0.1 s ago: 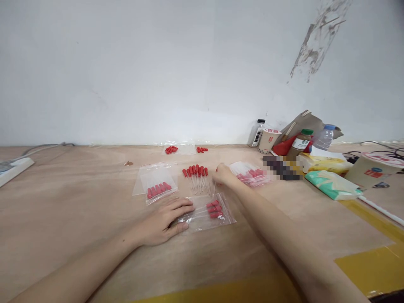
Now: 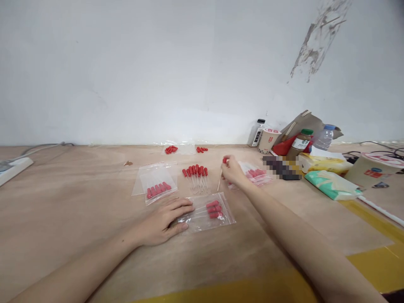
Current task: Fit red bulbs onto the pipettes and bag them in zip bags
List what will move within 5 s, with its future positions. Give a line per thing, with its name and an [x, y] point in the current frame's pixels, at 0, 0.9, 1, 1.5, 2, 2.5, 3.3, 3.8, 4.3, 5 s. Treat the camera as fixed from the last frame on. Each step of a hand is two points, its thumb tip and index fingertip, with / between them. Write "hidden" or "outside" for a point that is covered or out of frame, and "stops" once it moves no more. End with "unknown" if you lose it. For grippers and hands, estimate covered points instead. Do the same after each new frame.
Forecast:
pipette with red bulb: [222, 171] [237, 187] [237, 187] [213, 206] [207, 204] [207, 204] [207, 204] [207, 204] hidden hidden
pipette with red bulb: [206, 177] [206, 177] [206, 177] [206, 177] [206, 177] [208, 176] [233, 186] [225, 192] [211, 201] [206, 202]
right hand: [223, 167]/[221, 163] [239, 182]/[247, 179] [237, 183]/[246, 180] [223, 201]/[226, 199] [220, 184]/[219, 183] [210, 176]/[212, 168] [233, 181]/[240, 178] [230, 187]/[235, 185] [220, 199]/[218, 202] [220, 192]/[221, 198]

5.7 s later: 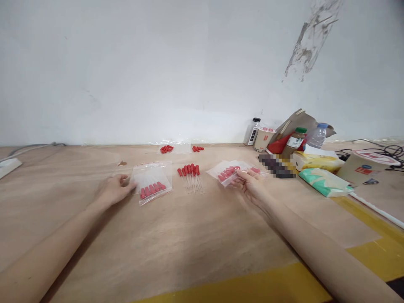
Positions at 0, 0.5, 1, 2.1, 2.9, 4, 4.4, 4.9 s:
clear zip bag: [134, 180] [133, 181] hidden [186, 219] [192, 213] [200, 211] [199, 209] [196, 212]
pipette with red bulb: hidden [199, 176] [199, 176] [199, 176] [201, 172] [222, 190] [214, 202] [207, 212]
right hand: [235, 170]/[240, 172] [227, 181]/[234, 175] [228, 183]/[232, 176] [218, 188]/[214, 188] [199, 163]/[200, 165] [228, 185]/[232, 183] [223, 204]/[223, 198] [220, 208]/[218, 209]

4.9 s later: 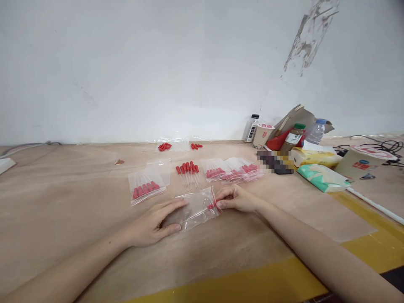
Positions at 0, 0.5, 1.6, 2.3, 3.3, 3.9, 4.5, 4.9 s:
pipette with red bulb: [197, 173] [197, 173] [200, 171] [226, 185] [204, 205] hidden hidden hidden
pipette with red bulb: hidden hidden hidden [194, 172] [194, 172] [194, 173] [216, 178] [233, 182]
right hand: [218, 205]/[216, 206] [216, 195]/[219, 203] [201, 173]/[203, 163] [227, 180]/[230, 177] [218, 194]/[218, 196] [198, 175]/[200, 169] unknown

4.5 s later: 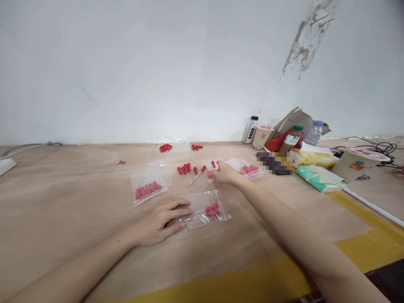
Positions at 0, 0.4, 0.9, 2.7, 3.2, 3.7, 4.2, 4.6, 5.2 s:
pipette with red bulb: [217, 179] [234, 183] [218, 196] [205, 204] hidden hidden hidden hidden hidden
pipette with red bulb: [199, 173] [199, 173] [199, 173] [236, 171] [227, 185] [214, 196] [204, 201] [204, 205] hidden
left hand: [184, 224]/[194, 213] [183, 224]/[195, 212] [184, 224]/[193, 202] [185, 225]/[195, 209] [185, 224]/[195, 206] [185, 223]/[194, 203] [185, 223]/[194, 203] [185, 223]/[195, 205] [184, 224]/[198, 217]

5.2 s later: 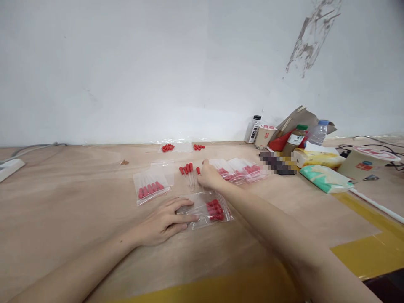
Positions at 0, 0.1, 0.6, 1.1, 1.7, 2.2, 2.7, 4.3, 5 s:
clear zip bag: [205, 210] [205, 210] [204, 210] [204, 210] [204, 209] [203, 208] [205, 209] [212, 171] [213, 171]
pipette with red bulb: [199, 175] [198, 174] [237, 179] [228, 189] [213, 199] [205, 200] [203, 200] hidden hidden
right hand: [199, 174]/[201, 166] [196, 174]/[199, 170] [233, 175]/[239, 162] [230, 185]/[233, 182] [219, 198]/[222, 194] [215, 193]/[215, 195] [215, 196]/[220, 198] [223, 176]/[228, 175] [223, 176]/[223, 176]

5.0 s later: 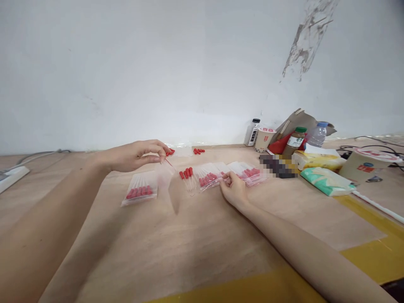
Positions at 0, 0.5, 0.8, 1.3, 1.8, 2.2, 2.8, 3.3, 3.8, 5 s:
clear zip bag: [165, 181] [187, 231] [192, 223] [193, 218] [198, 218] [197, 217] [196, 215] stops
pipette with red bulb: [192, 177] [192, 177] [193, 177] [215, 173] [228, 192] [217, 204] [210, 211] [203, 216] stops
pipette with red bulb: hidden hidden hidden [191, 178] [191, 178] [191, 178] [191, 178] [191, 178] [191, 178] [200, 170]
left hand: [165, 158]/[163, 165] [180, 214]/[188, 207] [183, 236]/[191, 213] [183, 227]/[195, 218] [189, 227]/[197, 210] unknown
right hand: [223, 180]/[223, 180] [205, 179]/[202, 180] [192, 176]/[191, 173] [211, 171]/[215, 161] [225, 186]/[233, 178] [226, 203]/[228, 198] [217, 214]/[217, 207] [213, 203]/[217, 217] [217, 205]/[225, 209] [193, 173]/[196, 163]

